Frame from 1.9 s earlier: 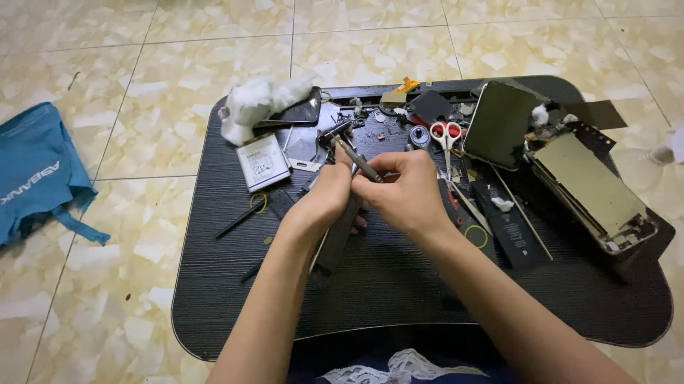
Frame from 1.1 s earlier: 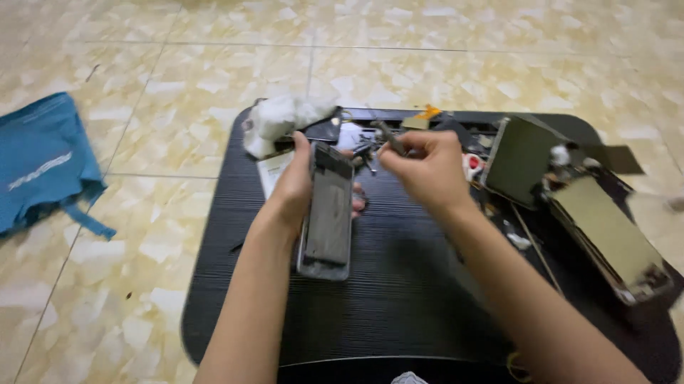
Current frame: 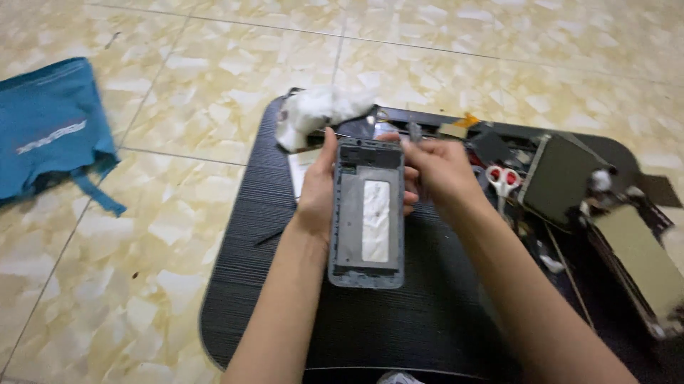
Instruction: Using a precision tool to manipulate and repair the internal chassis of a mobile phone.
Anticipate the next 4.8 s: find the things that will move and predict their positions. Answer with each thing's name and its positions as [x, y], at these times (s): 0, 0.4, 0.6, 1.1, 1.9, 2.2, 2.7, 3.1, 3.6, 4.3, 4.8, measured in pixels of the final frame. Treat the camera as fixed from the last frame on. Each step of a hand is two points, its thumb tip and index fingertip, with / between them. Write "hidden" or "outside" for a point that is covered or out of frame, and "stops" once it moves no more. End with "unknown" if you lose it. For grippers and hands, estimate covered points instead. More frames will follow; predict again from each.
gray phone chassis: [368, 213] [403, 239] [405, 249] [387, 262] [390, 265] [392, 264] [390, 266] [381, 261] [385, 260] [373, 256] [387, 257]
metal precision tweezers: [415, 133] [497, 181] [485, 217] [470, 255] [469, 259] [475, 258] [455, 248] [448, 250] [442, 245] [433, 246] [438, 239]
left hand: [325, 124]/[394, 130] [367, 153]/[427, 162] [376, 163]/[434, 171] [397, 180]/[419, 202] [413, 185]/[427, 209] [417, 184]/[428, 209] [415, 185]/[421, 209] [411, 178]/[413, 205] [416, 183]/[416, 205] [403, 180]/[404, 207] [417, 181]/[419, 201]
right hand: [404, 142]/[396, 157] [489, 183]/[463, 189] [493, 221]/[464, 219] [465, 262]/[458, 246] [463, 263]/[454, 247] [466, 262]/[459, 250] [456, 251]/[453, 259] [455, 253]/[455, 259] [445, 240]/[447, 270] [442, 248]/[449, 256] [443, 236]/[449, 263]

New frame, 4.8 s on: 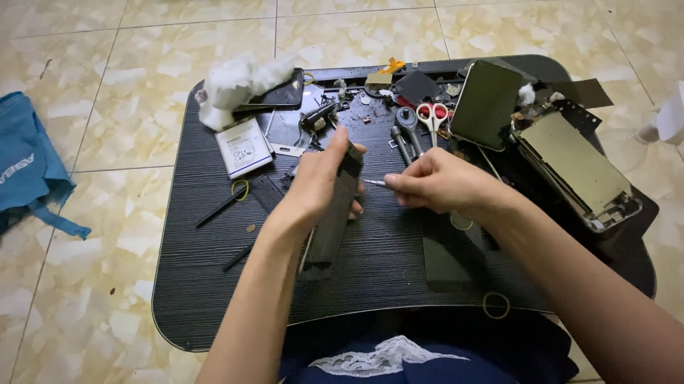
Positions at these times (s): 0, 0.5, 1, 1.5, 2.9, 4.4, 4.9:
metal precision tweezers: [385, 183] [385, 185] [393, 177] [398, 178] [407, 178] stops
left hand: [341, 126]/[361, 152] [332, 130]/[356, 163] [331, 119]/[359, 145] [325, 121]/[356, 146] [330, 121]/[362, 145] [338, 122]/[368, 147] [337, 121]/[369, 147]
right hand: [388, 180]/[399, 204] [387, 183]/[402, 187] [406, 177]/[405, 191] [404, 178]/[405, 188] [411, 177]/[409, 184] [409, 187]/[409, 181] [410, 187]/[410, 183]

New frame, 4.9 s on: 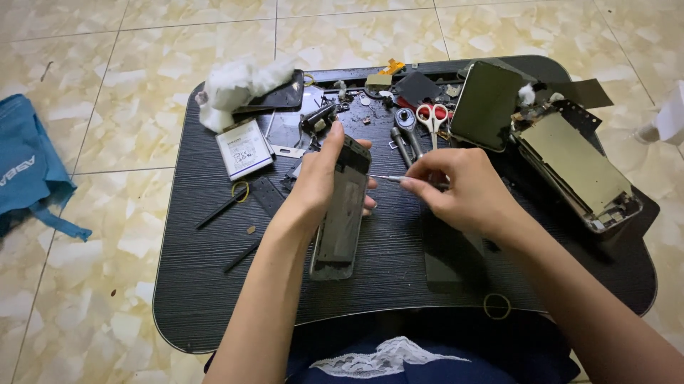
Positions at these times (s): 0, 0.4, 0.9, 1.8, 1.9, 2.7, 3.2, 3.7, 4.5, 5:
gray phone chassis: [342, 208] [342, 207] [345, 208] [353, 209] [353, 209] [311, 192] [281, 185] [281, 179] [359, 170] [356, 165]
metal precision tweezers: [410, 180] [415, 180] [416, 181] [405, 162] [404, 163] [350, 102] [305, 86] [321, 71] [406, 147] [404, 143]
left hand: [336, 122]/[368, 147] [336, 120]/[369, 145] [339, 123]/[369, 147] [333, 124]/[379, 140] [330, 124]/[378, 139] [263, 116]/[318, 122] [221, 118]/[278, 118] [216, 111]/[277, 104] [289, 108]/[347, 96] [294, 127]/[365, 122]
right hand: [409, 188]/[409, 183] [409, 187]/[413, 180] [409, 185]/[416, 177] [387, 172]/[389, 163] [385, 174]/[386, 164] [344, 120]/[348, 124] [306, 100]/[310, 101] [319, 90]/[328, 101] [381, 160]/[376, 168] [392, 149]/[384, 166]

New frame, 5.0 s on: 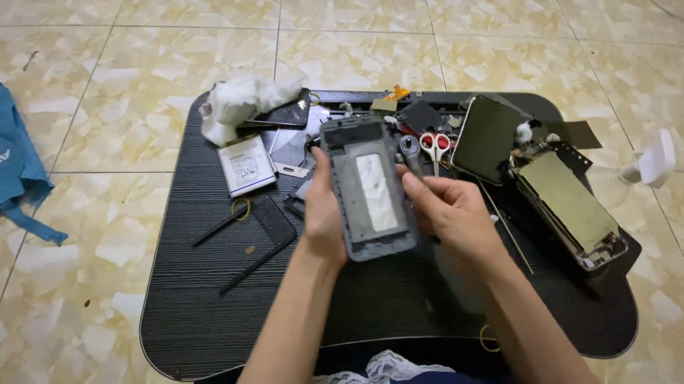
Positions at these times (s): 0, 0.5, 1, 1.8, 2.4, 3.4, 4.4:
gray phone chassis: [368, 189] [345, 193] [348, 193] [350, 193] [345, 192] [346, 188] [344, 204]
metal precision tweezers: [416, 171] [407, 193] [413, 196] [418, 196] [405, 190] [404, 189] [404, 205]
left hand: [308, 146]/[379, 147] [301, 142]/[367, 168] [309, 142]/[368, 170] [323, 140]/[370, 173] [327, 138]/[363, 174] [334, 134]/[364, 177] [342, 149]/[356, 197]
right hand: [404, 175]/[394, 191] [419, 199]/[408, 193] [427, 201]/[417, 200] [422, 199]/[414, 199] [409, 190]/[409, 198] [408, 178]/[418, 213] [405, 200]/[417, 225]

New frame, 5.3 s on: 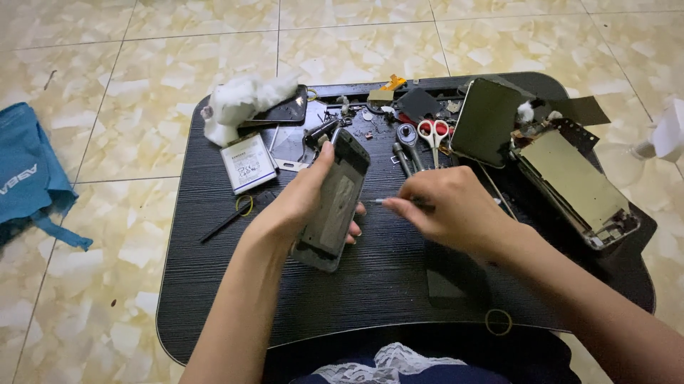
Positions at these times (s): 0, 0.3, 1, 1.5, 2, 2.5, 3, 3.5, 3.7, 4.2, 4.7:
gray phone chassis: [335, 201] [343, 195] [347, 195] [349, 194] [349, 194] [352, 193] [355, 191] [357, 189] stops
metal precision tweezers: [404, 202] [403, 196] [417, 198] [419, 198] [414, 199] [418, 198] [419, 198] [413, 194] [421, 194] [424, 194] [416, 193]
left hand: [328, 134]/[352, 193] [339, 137]/[355, 190] [338, 139]/[362, 189] [339, 139]/[364, 188] [339, 136]/[368, 191] [341, 140]/[367, 189] [345, 138]/[372, 186] [348, 135]/[375, 186] [347, 135]/[374, 185] [352, 139]/[376, 187] [352, 137]/[378, 185]
right hand: [392, 197]/[408, 210] [402, 195]/[412, 220] [405, 206]/[413, 206] [409, 204]/[410, 201] [410, 205]/[410, 204] [412, 205]/[412, 202] [412, 207]/[414, 201] [415, 189]/[422, 210] [418, 200]/[421, 201] [418, 203]/[424, 197] [423, 191]/[426, 211]

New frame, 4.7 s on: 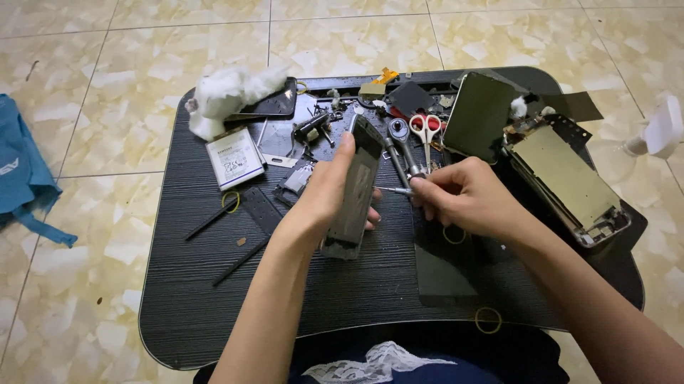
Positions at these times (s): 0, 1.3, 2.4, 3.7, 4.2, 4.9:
gray phone chassis: [355, 188] [351, 184] [363, 186] [278, 178] [264, 175] [309, 179]
metal precision tweezers: [410, 191] [422, 185] [412, 173] [313, 87] [290, 90] [347, 154]
left hand: [345, 133]/[372, 182] [322, 132]/[368, 164] [336, 133]/[378, 161] [224, 133]/[296, 153] [213, 130]/[287, 151] [263, 134]/[329, 153]
right hand: [417, 188]/[420, 209] [418, 195]/[417, 184] [394, 188]/[396, 174] [316, 101]/[321, 105] [293, 101]/[296, 100] [352, 156]/[346, 167]

